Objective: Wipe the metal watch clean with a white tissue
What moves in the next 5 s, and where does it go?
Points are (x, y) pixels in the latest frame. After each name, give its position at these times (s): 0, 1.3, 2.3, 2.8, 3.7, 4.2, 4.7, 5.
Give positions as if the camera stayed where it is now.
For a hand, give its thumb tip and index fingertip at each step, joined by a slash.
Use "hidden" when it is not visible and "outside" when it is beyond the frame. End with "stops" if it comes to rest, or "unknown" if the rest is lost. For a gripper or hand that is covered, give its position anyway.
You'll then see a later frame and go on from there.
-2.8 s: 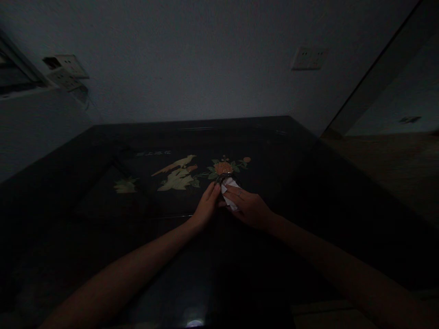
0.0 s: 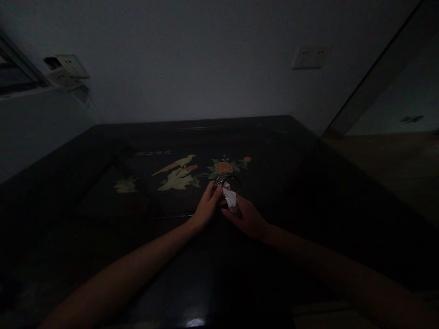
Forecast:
right hand: (223, 211)/(219, 194) (223, 209)/(223, 198) (225, 208)/(220, 190) (228, 208)/(218, 195) (234, 207)/(221, 197) (228, 205)/(224, 197) (227, 203)/(221, 188) (230, 200)/(224, 186)

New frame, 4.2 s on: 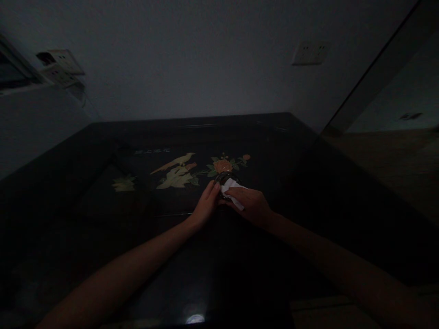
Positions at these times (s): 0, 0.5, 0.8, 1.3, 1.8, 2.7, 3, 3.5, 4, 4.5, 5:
right hand: (228, 203)/(224, 194) (227, 201)/(220, 185) (229, 197)/(224, 183) (229, 203)/(223, 190) (225, 201)/(224, 193) (224, 204)/(223, 189) (223, 206)/(221, 185) (227, 206)/(218, 189) (230, 206)/(220, 193) (231, 204)/(221, 195) (232, 200)/(224, 194)

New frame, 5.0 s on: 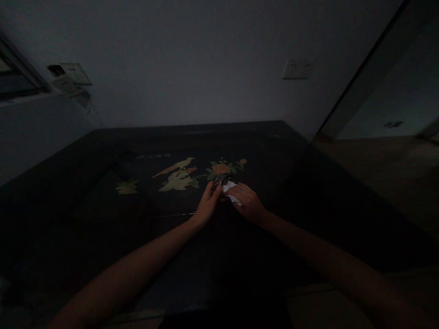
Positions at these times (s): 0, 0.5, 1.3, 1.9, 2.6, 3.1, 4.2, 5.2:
white tissue: (232, 192) (243, 192) (230, 205) (229, 212) (229, 212) (226, 209) (219, 194) (213, 194)
shiny round glassy object: (223, 182) (207, 176) (213, 189) (225, 197) (241, 192) (238, 193) (234, 196) (226, 203)
left hand: (222, 186)/(223, 183) (199, 172)/(204, 170) (209, 188)/(209, 185) (227, 207)/(223, 186) (214, 193)/(212, 183) (217, 205)/(215, 203) (208, 193)/(221, 187) (212, 198)/(216, 184)
right hand: (231, 200)/(223, 195) (246, 182)/(244, 174) (227, 201)/(226, 193) (235, 196)/(230, 184) (247, 183)/(243, 183) (247, 186)/(239, 185) (243, 191)/(233, 191) (232, 199)/(223, 196)

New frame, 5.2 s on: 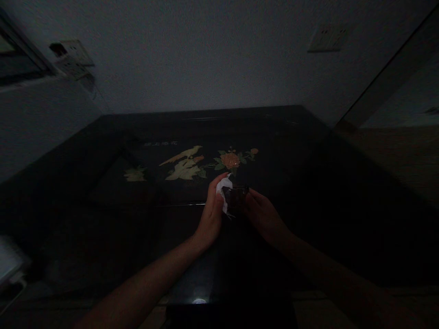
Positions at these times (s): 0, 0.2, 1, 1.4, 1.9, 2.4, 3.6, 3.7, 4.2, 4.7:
white tissue: (224, 192) (223, 192) (222, 195) (225, 198) (221, 199) (214, 194) (222, 200) (218, 198) stops
shiny round glassy object: (236, 197) (234, 198) (235, 201) (234, 203) (229, 202) (224, 199) (232, 203) (230, 202) (227, 195) (227, 199)
left hand: (220, 191)/(225, 175) (219, 190)/(224, 174) (222, 190)/(225, 175) (223, 189)/(232, 180) (217, 187)/(231, 186) (214, 182)/(231, 183) (217, 189)/(230, 180) (213, 186)/(228, 180) (218, 183)/(231, 181) (215, 185)/(228, 183)
right hand: (243, 194)/(233, 189) (240, 194)/(231, 191) (234, 203)/(228, 194) (229, 212)/(230, 195) (232, 209)/(230, 194) (234, 204)/(228, 195) (235, 206)/(232, 195) (235, 206)/(232, 195) (237, 203)/(232, 195) (233, 207)/(232, 197)

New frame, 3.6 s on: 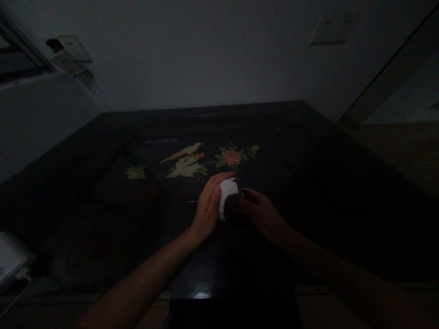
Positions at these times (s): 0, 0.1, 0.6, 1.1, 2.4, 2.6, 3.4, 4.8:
shiny round glassy object: (234, 199) (232, 198) (229, 191) (229, 195) (228, 192) (228, 192) (234, 201) (227, 194)

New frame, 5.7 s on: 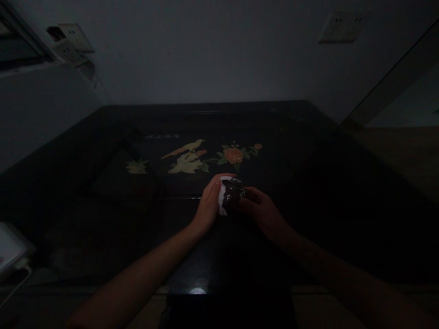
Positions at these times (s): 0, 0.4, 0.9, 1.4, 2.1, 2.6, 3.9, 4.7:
left hand: (222, 177)/(234, 177) (223, 177)/(236, 178) (221, 178)/(234, 177) (227, 186)/(238, 180) (219, 176)/(233, 178) (222, 179)/(236, 178) (220, 176)/(233, 178) (223, 179)/(235, 180)

